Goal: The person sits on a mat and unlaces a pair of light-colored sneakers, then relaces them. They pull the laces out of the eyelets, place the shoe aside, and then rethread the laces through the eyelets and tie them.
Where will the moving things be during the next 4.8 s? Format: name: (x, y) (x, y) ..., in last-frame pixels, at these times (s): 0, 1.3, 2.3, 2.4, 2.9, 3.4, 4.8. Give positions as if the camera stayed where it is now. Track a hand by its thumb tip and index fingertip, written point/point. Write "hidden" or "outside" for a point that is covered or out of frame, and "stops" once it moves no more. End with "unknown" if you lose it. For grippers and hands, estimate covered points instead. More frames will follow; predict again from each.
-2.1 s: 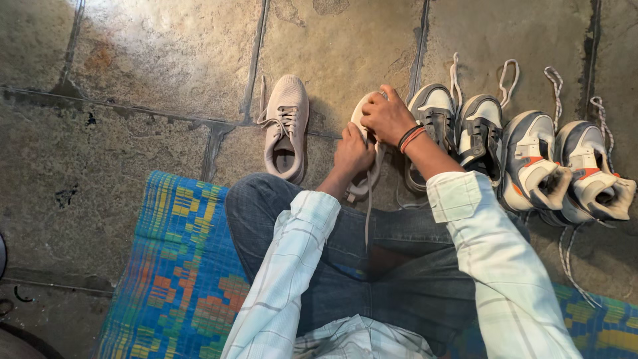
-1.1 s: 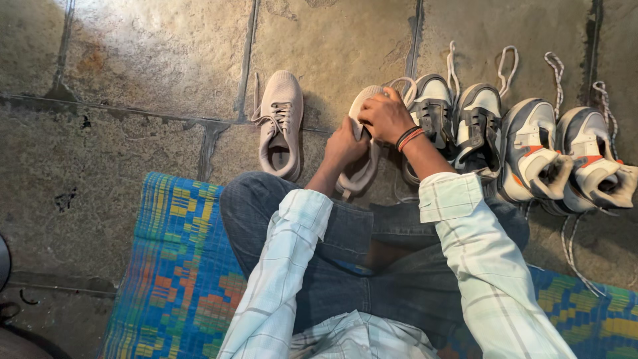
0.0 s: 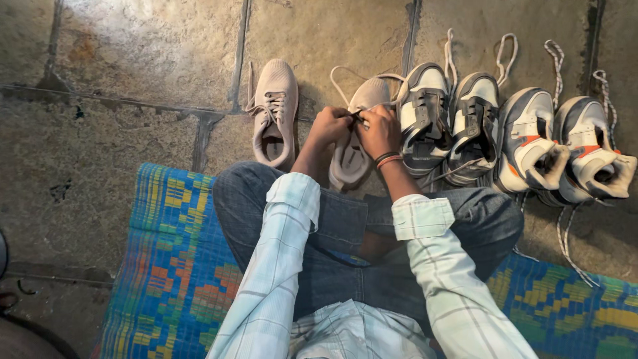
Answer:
left hand: (349, 121)/(349, 116) (352, 125)/(355, 123) (348, 121)/(350, 112) (346, 120)/(349, 110) (348, 120)/(353, 112) (348, 123)/(352, 114) (338, 110)/(343, 109)

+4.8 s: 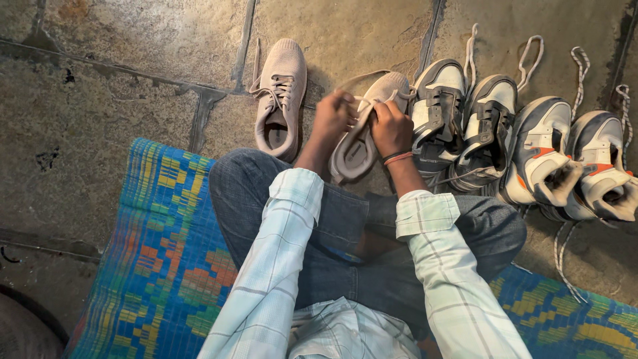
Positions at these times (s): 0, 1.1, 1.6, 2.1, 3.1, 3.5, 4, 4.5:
left hand: (348, 102)/(353, 100) (355, 118)/(363, 106) (358, 122)/(367, 109) (363, 111)/(362, 106) (359, 101)/(355, 100) (350, 92)/(347, 93) (308, 60)/(288, 40) (372, 126)/(374, 99)
right hand: (372, 111)/(375, 108) (375, 113)/(377, 110) (376, 110)/(377, 110) (373, 109)/(372, 114) (371, 110)/(371, 104) (369, 108)/(370, 105) (406, 102)/(403, 101) (390, 124)/(389, 125)

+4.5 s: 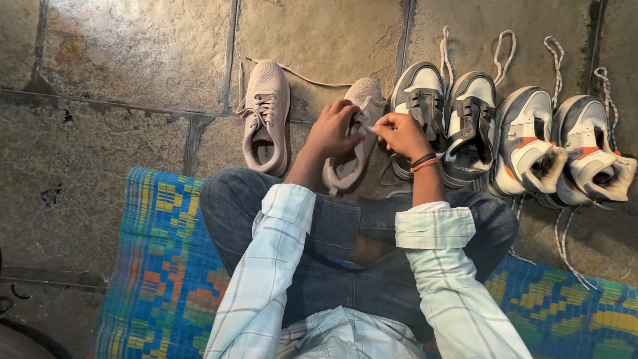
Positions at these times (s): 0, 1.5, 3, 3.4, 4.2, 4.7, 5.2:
left hand: (357, 133)/(356, 107) (363, 147)/(353, 128) (360, 139)/(352, 131) (362, 142)/(353, 137) (362, 138)/(360, 122) (359, 142)/(352, 135) (359, 146)/(354, 136)
right hand: (375, 129)/(375, 130) (366, 120)/(370, 118) (372, 114)/(375, 115) (369, 117)/(377, 117) (370, 115)/(378, 116) (368, 125)/(377, 128) (367, 127)/(377, 130)

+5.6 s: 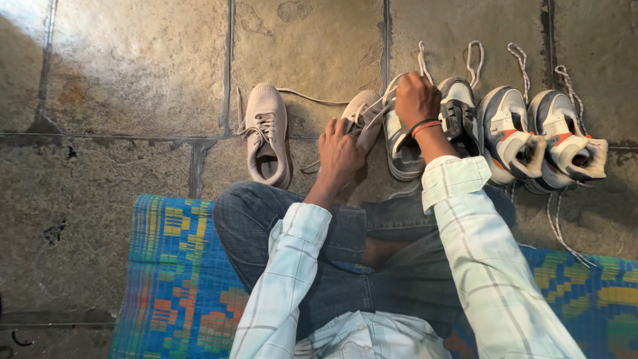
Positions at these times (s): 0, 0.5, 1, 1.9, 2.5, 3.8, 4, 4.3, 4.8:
left hand: (357, 147)/(353, 140) (361, 145)/(352, 135) (359, 144)/(354, 136) (360, 144)/(352, 139) (363, 144)/(355, 136) (380, 174)/(373, 158) (371, 147)/(365, 146) (366, 130)/(364, 126) (365, 132)/(363, 128)
right hand: (397, 87)/(400, 89) (368, 127)/(370, 124) (432, 86)/(432, 91) (426, 96)/(428, 99) (371, 130)/(373, 124) (374, 138)/(381, 133) (369, 135)/(372, 128) stops

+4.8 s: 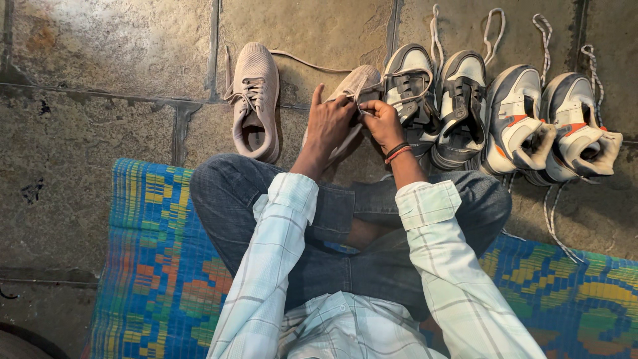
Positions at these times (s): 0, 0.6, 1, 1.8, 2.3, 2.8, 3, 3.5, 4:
beige shoelace: (368, 95) (369, 90) (369, 89) (378, 86) (376, 86) (384, 84) (403, 79) (393, 157) (369, 138)
left hand: (353, 114)/(351, 109) (356, 118)/(351, 109) (350, 107)/(349, 105) (351, 108)/(350, 111) (352, 103)/(351, 102) (350, 101)/(351, 101) (349, 103)/(348, 88) (343, 102)/(340, 85) (340, 118)/(349, 90)
right hand: (363, 116)/(361, 107) (363, 116)/(360, 107) (364, 108)/(363, 104) (361, 105)/(364, 106) (367, 103)/(368, 105) (416, 79)/(409, 86) (464, 63)/(459, 66) (529, 276)/(519, 263) (353, 98)/(360, 94)

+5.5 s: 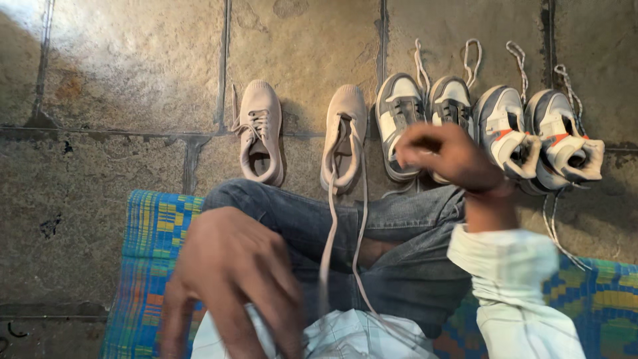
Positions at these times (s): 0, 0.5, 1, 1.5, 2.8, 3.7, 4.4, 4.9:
light beige knit sneaker: (345, 139) (347, 132) (343, 126) (343, 125) (346, 121) (344, 126) stops
beige shoelace: (349, 214) (351, 206) (350, 203) (349, 200) (363, 135) (359, 147) (360, 118) (377, 85)
left hand: outside/(277, 351) (356, 144)/(353, 125) (359, 141)/(353, 127) (355, 137)/(354, 130) (357, 143)/(359, 133) stops
right hand: (407, 159)/(404, 158) (357, 118)/(358, 113) (354, 108)/(357, 109) (349, 102)/(355, 100) (372, 48)/(380, 53) (354, 110)/(365, 113) (359, 107)/(376, 109) (413, 19)/(413, 25)

